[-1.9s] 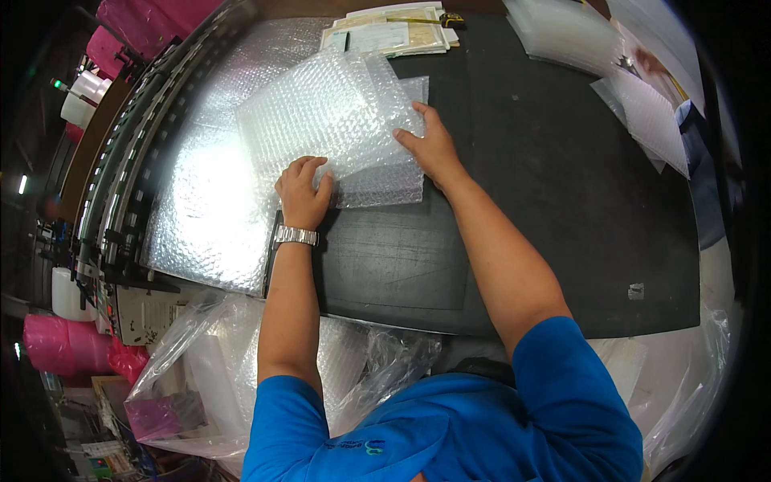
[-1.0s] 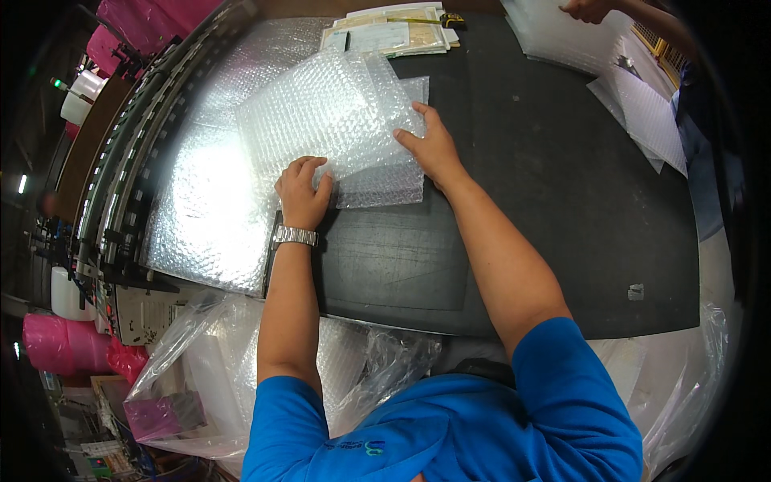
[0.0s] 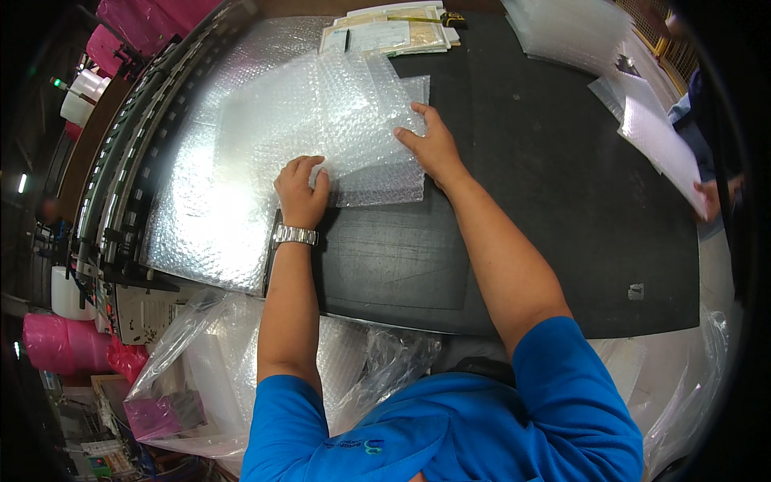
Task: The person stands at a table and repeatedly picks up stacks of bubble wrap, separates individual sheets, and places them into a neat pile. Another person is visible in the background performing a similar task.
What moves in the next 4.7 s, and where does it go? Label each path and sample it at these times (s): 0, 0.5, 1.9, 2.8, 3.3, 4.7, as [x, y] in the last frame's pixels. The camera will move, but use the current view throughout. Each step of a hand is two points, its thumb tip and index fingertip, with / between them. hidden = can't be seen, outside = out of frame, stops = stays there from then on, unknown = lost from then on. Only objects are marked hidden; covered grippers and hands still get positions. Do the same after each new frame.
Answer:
stack of clear bubble wrap sheets: [335, 127] [334, 124] [355, 147] [426, 195] [407, 208] [396, 188]
left hand: [321, 173]/[317, 159] [332, 171]/[311, 149] [291, 214]/[266, 180] [356, 259]/[328, 214] [285, 332]/[74, 345] [366, 261]/[313, 223]
right hand: [397, 132]/[414, 107] [398, 129]/[418, 105] [481, 207]/[499, 111] [508, 247]/[516, 176] [541, 264]/[554, 152] [475, 190]/[480, 93]

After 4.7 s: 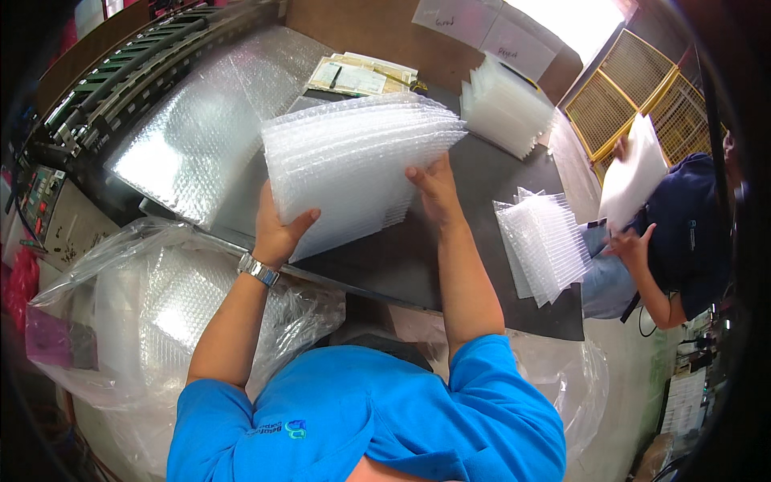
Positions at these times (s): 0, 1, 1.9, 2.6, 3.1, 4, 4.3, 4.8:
stack of clear bubble wrap sheets: [355, 166] [309, 147] [235, 117] [233, 120] [255, 127] [196, 137] [244, 160] [436, 256]
left hand: [317, 212]/[285, 176] [269, 208]/[224, 179] [223, 188]/[173, 176] [216, 192]/[166, 180] [217, 204]/[172, 188] [160, 193]/[186, 177] [209, 215]/[231, 199] [319, 277]/[312, 243]
right hand: [407, 175]/[423, 131] [378, 228]/[383, 205] [378, 230]/[380, 209] unknown

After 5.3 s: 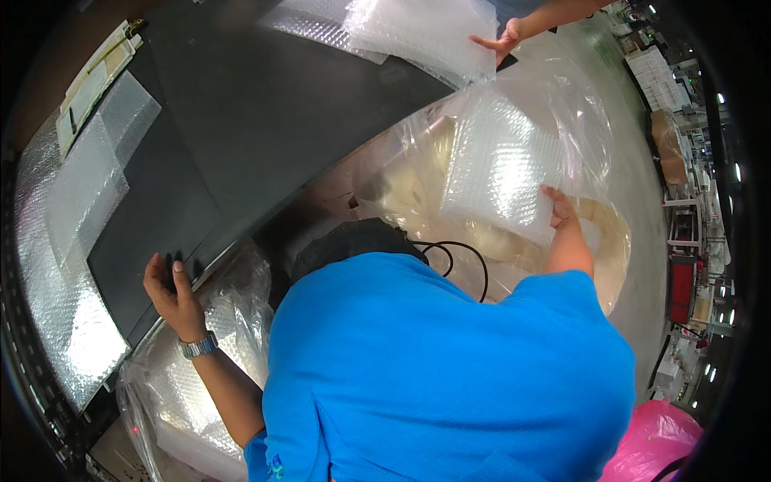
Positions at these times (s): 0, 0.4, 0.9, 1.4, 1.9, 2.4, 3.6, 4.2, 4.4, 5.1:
stack of clear bubble wrap sheets: [504, 163] [456, 185] [426, 189] [426, 189] hidden hidden hidden hidden hidden hidden
stack of clear bubble wrap sheets: [99, 163] [99, 163] [99, 163] [99, 163] [99, 163] [99, 163] [99, 163] [73, 219] [73, 217] [74, 201]
left hand: [176, 264]/[157, 254] [178, 265]/[163, 257] [199, 260]/[185, 250] [211, 264]/[195, 249] [202, 238]/[189, 229] [201, 251]/[195, 244] [203, 257]/[195, 249] [205, 258]/[194, 248] [159, 257]/[126, 256] [81, 214]/[62, 216]
right hand: [540, 189]/[531, 187] [499, 209]/[515, 193] [385, 168]/[356, 141] [142, 145]/[147, 101] [152, 142]/[151, 107] [163, 134]/[151, 123] [154, 114]/[153, 105] [153, 125]/[141, 112] [159, 131]/[141, 116] [142, 114]/[139, 111]

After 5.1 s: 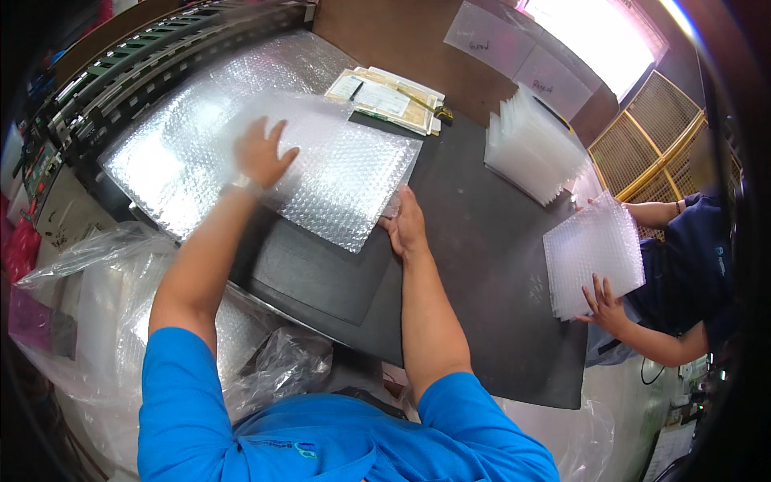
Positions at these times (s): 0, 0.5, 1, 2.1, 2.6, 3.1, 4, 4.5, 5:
stack of clear bubble wrap sheets: [337, 178] [345, 184] [346, 220] [389, 203] [371, 214] [282, 163] [112, 173] [95, 185] [106, 183]
left hand: [293, 154]/[285, 127] [347, 250]/[343, 214] [237, 185]/[235, 182] [308, 248]/[209, 161] [298, 270]/[271, 199] [234, 241]/[199, 212] [93, 283]/[59, 276] [81, 288]/[57, 285] [78, 282]/[45, 294]
right hand: [398, 191]/[393, 180] [384, 206]/[398, 182] [410, 249]/[413, 212] [458, 264]/[482, 219] [473, 251]/[558, 157] [374, 223]/[394, 188] [354, 242]/[358, 222] stops

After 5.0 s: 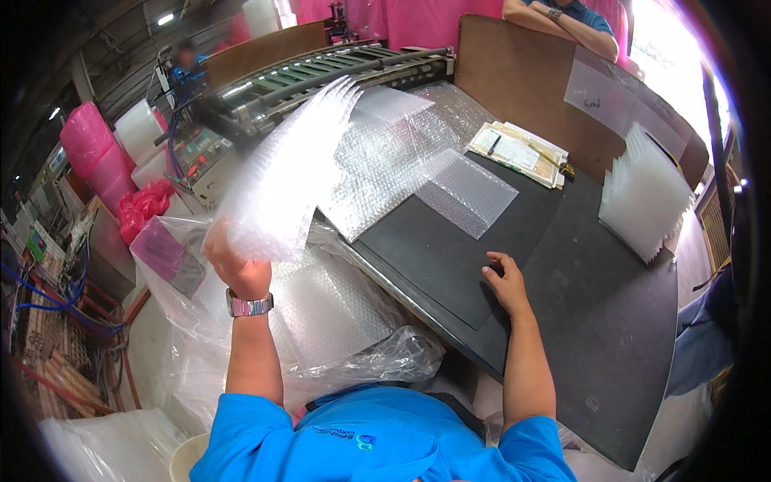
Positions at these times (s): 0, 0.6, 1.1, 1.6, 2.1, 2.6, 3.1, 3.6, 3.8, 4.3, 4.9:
stack of clear bubble wrap sheets: [289, 171] [251, 166] [254, 167] [254, 176] [258, 177] [267, 178] [280, 188] [332, 208] [340, 221] [339, 230] [341, 238]
left hand: [256, 227]/[228, 219] [223, 221]/[249, 204] [224, 223]/[253, 207] [236, 229]/[255, 217] [253, 231]/[261, 217] [247, 232]/[270, 218] [255, 241]/[281, 227] [285, 246]/[316, 237] [292, 252]/[324, 242] [294, 256]/[328, 247] [289, 261]/[313, 253]
right hand: [485, 271]/[490, 255] [484, 271]/[488, 256] [484, 273]/[488, 257] [486, 273]/[489, 257] [486, 273]/[490, 257] [486, 274]/[490, 258] [487, 271]/[492, 256] [418, 221]/[412, 192] [409, 214]/[411, 182] [413, 218]/[418, 190] [413, 268]/[425, 260]

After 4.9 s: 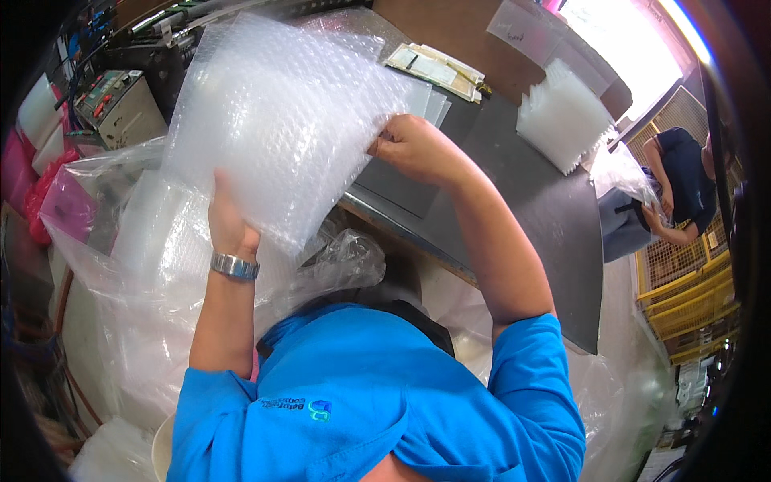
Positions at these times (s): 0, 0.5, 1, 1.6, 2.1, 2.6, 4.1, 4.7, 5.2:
stack of clear bubble wrap sheets: [279, 130] [294, 140] [277, 135] [337, 158] [356, 154] [370, 162] [415, 137] [424, 136] [422, 136]
left hand: [219, 168]/[242, 160] [232, 168]/[256, 161] [224, 176]/[228, 166] [299, 206]/[280, 175] [270, 181]/[269, 154] [302, 186]/[292, 166] [363, 157]/[357, 142] [367, 146]/[369, 127] [374, 143]/[371, 129]
right hand: [366, 147]/[373, 143] [360, 174]/[366, 175] [382, 162]/[371, 162] [391, 161]/[412, 117] [419, 161]/[424, 144] [431, 174]/[435, 154] [461, 166]/[480, 142] [469, 169]/[475, 158] [473, 170]/[477, 157]

